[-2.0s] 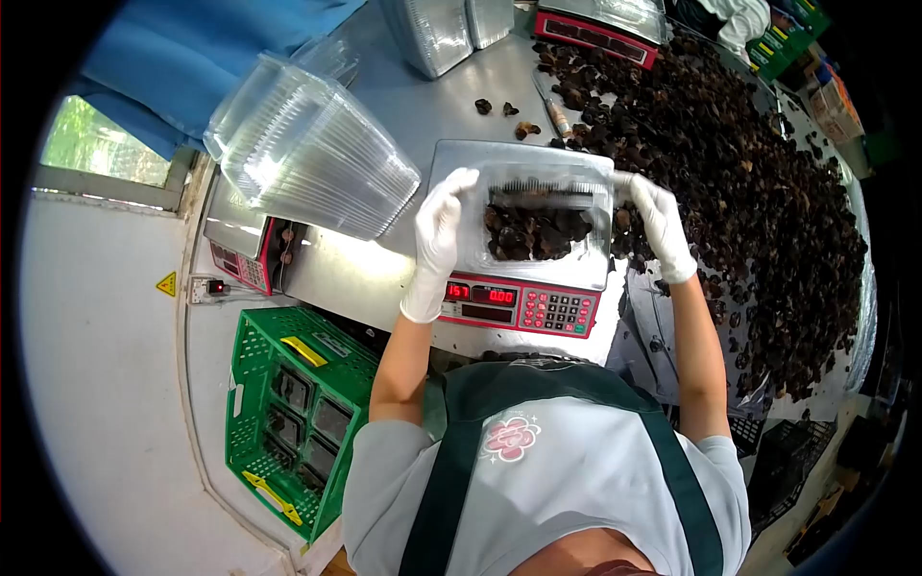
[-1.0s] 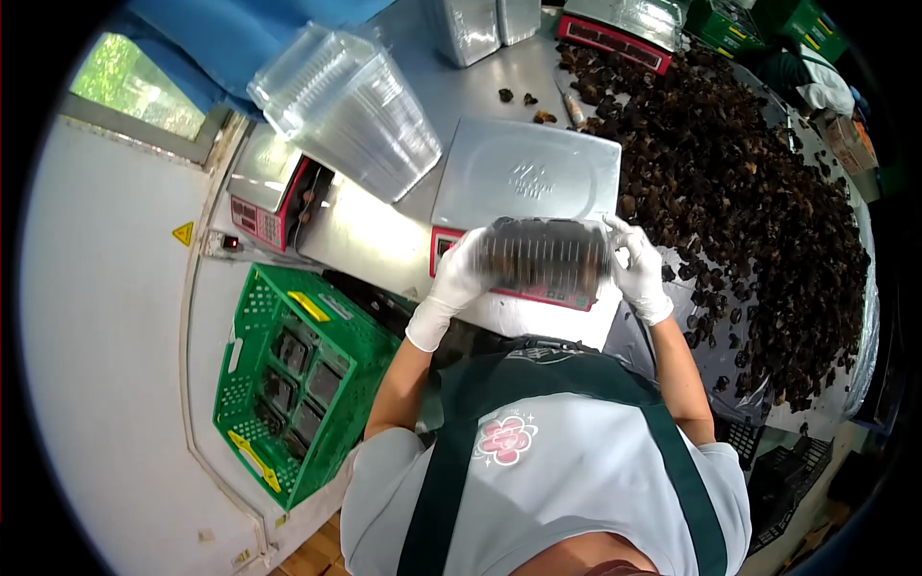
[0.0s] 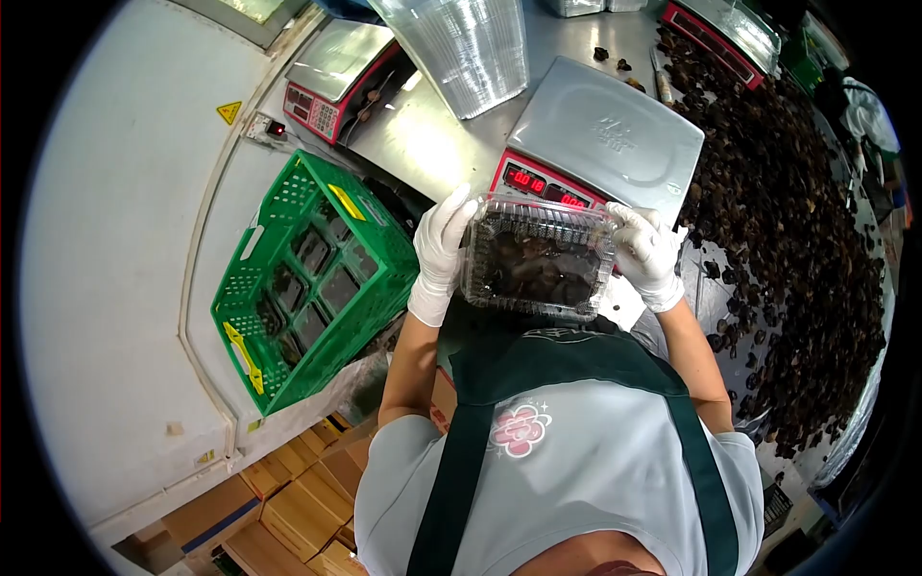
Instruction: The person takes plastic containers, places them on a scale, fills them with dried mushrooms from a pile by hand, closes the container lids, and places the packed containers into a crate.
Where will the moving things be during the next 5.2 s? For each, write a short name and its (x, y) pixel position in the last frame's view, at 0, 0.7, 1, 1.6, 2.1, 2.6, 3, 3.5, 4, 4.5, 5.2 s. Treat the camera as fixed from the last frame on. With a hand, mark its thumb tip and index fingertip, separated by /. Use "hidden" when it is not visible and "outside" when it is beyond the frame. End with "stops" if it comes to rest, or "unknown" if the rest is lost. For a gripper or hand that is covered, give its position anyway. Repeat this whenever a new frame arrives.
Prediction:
clear plastic clamshell container: (539, 259) (511, 258) (487, 258) (296, 236) (324, 209) hidden hidden hidden hidden hidden hidden
clear plastic clamshell container: hidden hidden hidden hidden hidden hidden hidden outside (618, 109) (619, 129) (619, 129)
left hand: (470, 219)/(471, 199) (449, 222)/(446, 197) (445, 225)/(429, 195) (271, 249)/(286, 235) (336, 214)/(307, 229) (305, 183)/(296, 182) outside outside (633, 177)/(630, 164) (694, 330)/(715, 304) (770, 291)/(790, 270)
right hand: (618, 236)/(621, 236) (592, 234)/(592, 234) (569, 231)/(571, 235) (480, 271)/(478, 265) (529, 256)/(532, 255) (556, 262)/(557, 262) (619, 291)/(619, 292) (687, 346)/(683, 341) (708, 378)/(716, 374) (719, 370)/(730, 365) (774, 305)/(793, 298)

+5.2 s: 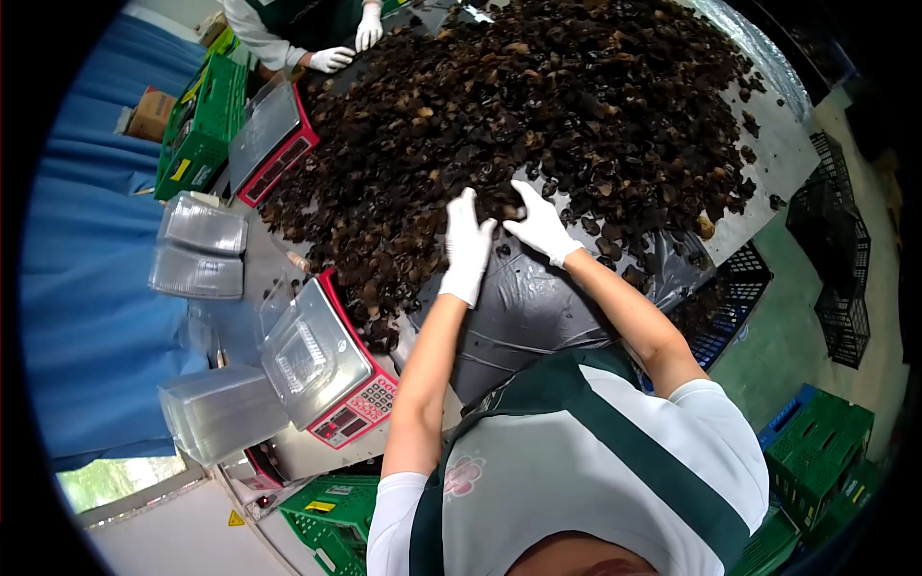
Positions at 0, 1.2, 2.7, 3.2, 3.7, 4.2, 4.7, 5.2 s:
left hand: (493, 221)/(469, 189) (550, 303)/(551, 282) (549, 300)/(552, 282) (551, 301)/(551, 281) (543, 262)/(525, 223) (502, 321)/(495, 298) (522, 310)/(505, 276) (526, 296)/(510, 256)
right hand: (507, 224)/(514, 182) (612, 167)/(613, 157) (521, 242)/(522, 209) (562, 158)/(582, 128) (585, 206)/(598, 180) (537, 317)/(529, 296) (521, 285)/(527, 268) (557, 232)/(565, 208)

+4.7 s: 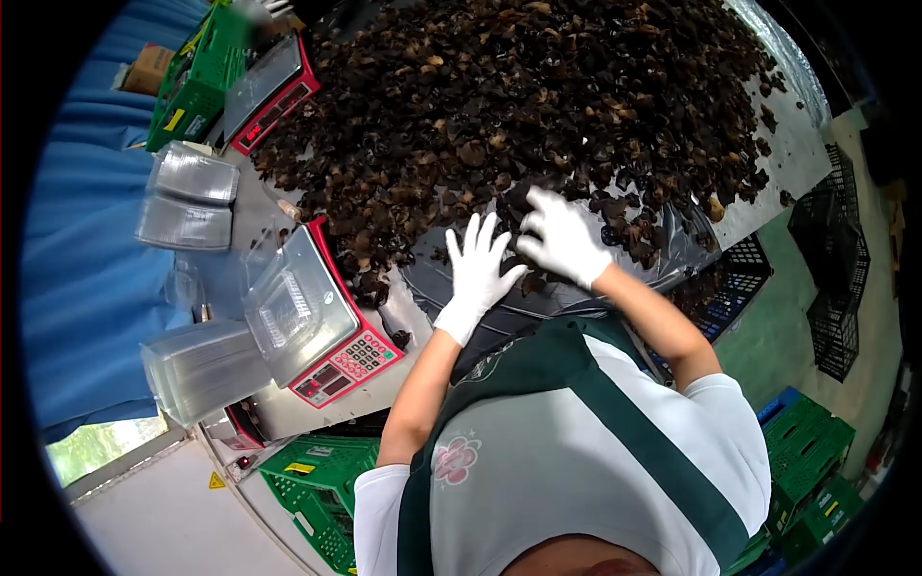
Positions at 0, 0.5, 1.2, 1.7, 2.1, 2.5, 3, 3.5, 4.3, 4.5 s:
handful of dried mushrooms: hidden hidden hidden hidden hidden hidden hidden (522, 279) (531, 261) (560, 248)
left hand: (522, 270)/(507, 233) (527, 256)/(514, 213) (496, 280)/(463, 240) (521, 268)/(513, 235) (463, 290)/(459, 278) (487, 320)/(477, 306) (489, 265)/(478, 230) (490, 320)/(481, 288) (541, 297)/(533, 239) (559, 285)/(577, 237)
right hand: (523, 244)/(531, 227) (566, 193)/(576, 169) (537, 202)/(540, 174) (538, 291)/(532, 265) (575, 266)/(577, 244) (528, 306)/(519, 285) (545, 209)/(536, 188) (569, 261)/(569, 221) (533, 285)/(535, 227) (563, 270)/(576, 213)

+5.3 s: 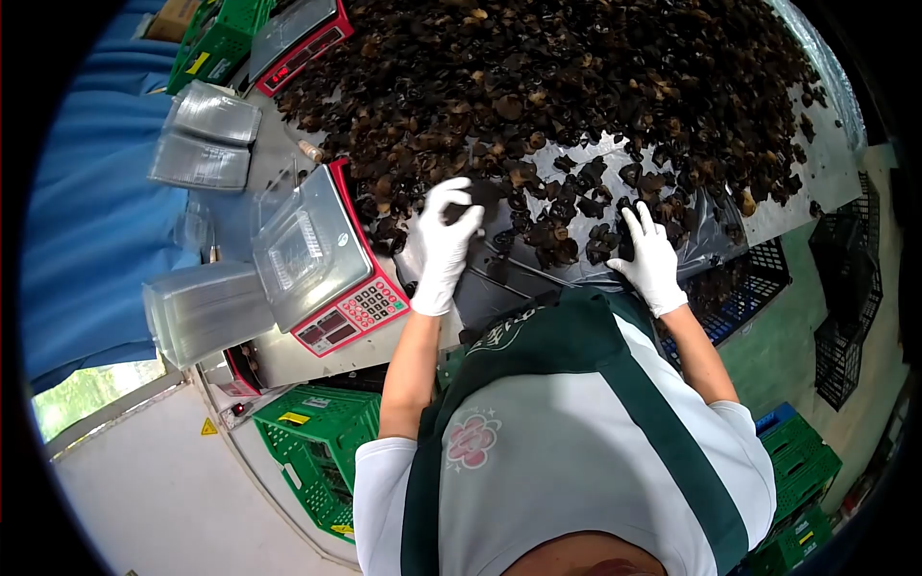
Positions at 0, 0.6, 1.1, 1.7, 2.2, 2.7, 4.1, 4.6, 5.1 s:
handful of dried mushrooms: (474, 202) (299, 250) (300, 239) (297, 241) (297, 241) (297, 241) hidden hidden hidden
handful of dried mushrooms: hidden hidden hidden (536, 232) (541, 212) (404, 200) hidden hidden hidden
handful of dried mushrooms: hidden hidden hidden hidden hidden hidden (538, 209) (516, 224) (471, 225)
left hand: (480, 212)/(469, 203) (309, 253)/(295, 240) (288, 225)/(278, 219) (551, 258)/(526, 192) (549, 232)/(550, 203) (419, 190)/(404, 183) (500, 235)/(493, 224) (448, 243)/(435, 232) (460, 260)/(434, 240)
right hand: (614, 264)/(626, 209) (557, 238)/(546, 193) (493, 168)/(490, 132) (597, 238)/(601, 199) (589, 239)/(594, 205) (582, 260)/(585, 218) (549, 224)/(544, 208) (511, 229)/(505, 214) (472, 229)/(460, 211)

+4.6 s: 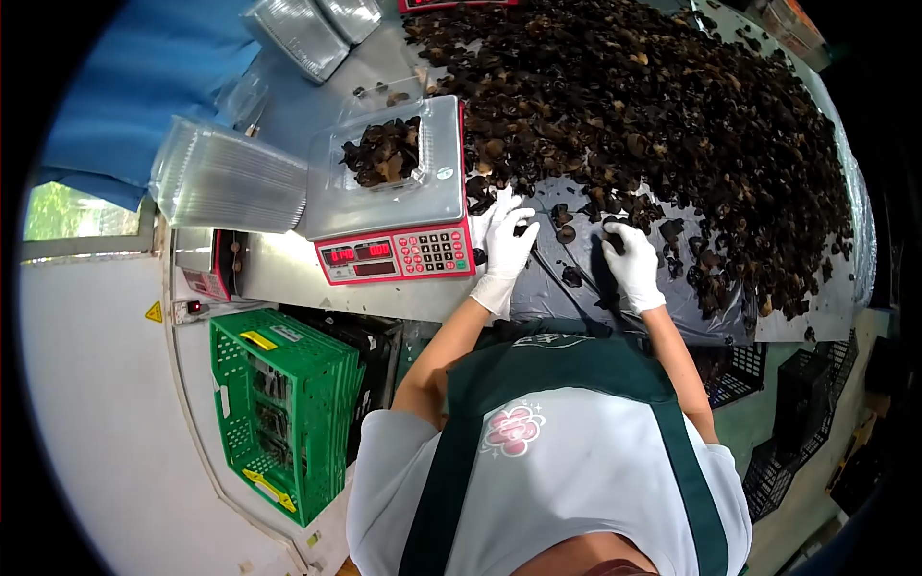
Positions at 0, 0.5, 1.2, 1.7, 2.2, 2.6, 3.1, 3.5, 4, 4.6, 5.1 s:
clear plastic clamshell container: (383, 153) (383, 153) (383, 153) (383, 153) (383, 153) (383, 153) (380, 156) (370, 167) (380, 159) (370, 165) (394, 164)
handful of dried mushrooms: (614, 240) (566, 224) (549, 228) (523, 206) (339, 158) hidden hidden hidden hidden hidden hidden
left hand: (537, 229)/(531, 213) (540, 249)/(523, 220) (523, 232)/(519, 219) (515, 201)/(517, 200) (332, 164)/(322, 142) (297, 157)/(296, 145) (351, 152)/(338, 131) (338, 167)/(320, 148) (296, 121)/(306, 113) (285, 182)/(310, 160) (347, 213)/(331, 192)
right hand: (606, 242)/(609, 228) (564, 227)/(562, 206) (538, 236)/(540, 215) (513, 213)/(522, 188) (346, 166)/(332, 134) (447, 117)/(455, 95) (375, 168)/(389, 122) (359, 173)/(369, 123) (412, 175)/(421, 116) (425, 152)/(434, 119) (436, 155)/(441, 155)

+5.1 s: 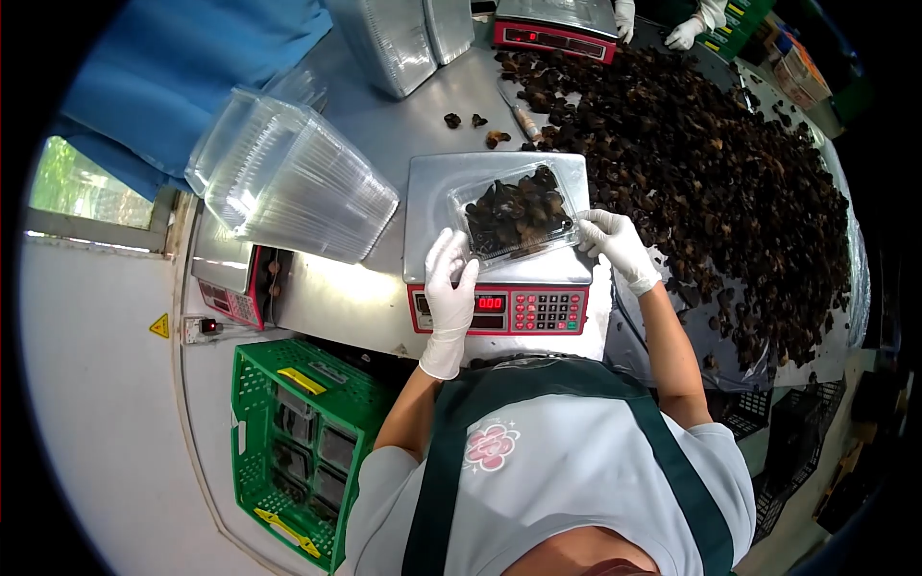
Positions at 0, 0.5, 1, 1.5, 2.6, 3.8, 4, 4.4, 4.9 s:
clear plastic clamshell container: (516, 215) (516, 220) (517, 222) (519, 215) (512, 197) (526, 338) (516, 351) (503, 364) (471, 335)
left hand: (476, 262)/(458, 235) (469, 264)/(467, 260) (454, 258)/(457, 254) (510, 253)/(491, 208) (463, 202)/(456, 196) (451, 315)/(449, 314) (440, 334)/(436, 332) (415, 365)/(415, 362) (409, 395)/(399, 387)
right hand: (581, 219)/(577, 218) (575, 248)/(575, 245) (582, 245)/(578, 246) (571, 255)/(571, 247) (569, 228)/(570, 232) (586, 281)/(594, 289) (575, 290)/(578, 297) (546, 302)/(550, 309) (512, 346)/(499, 331)

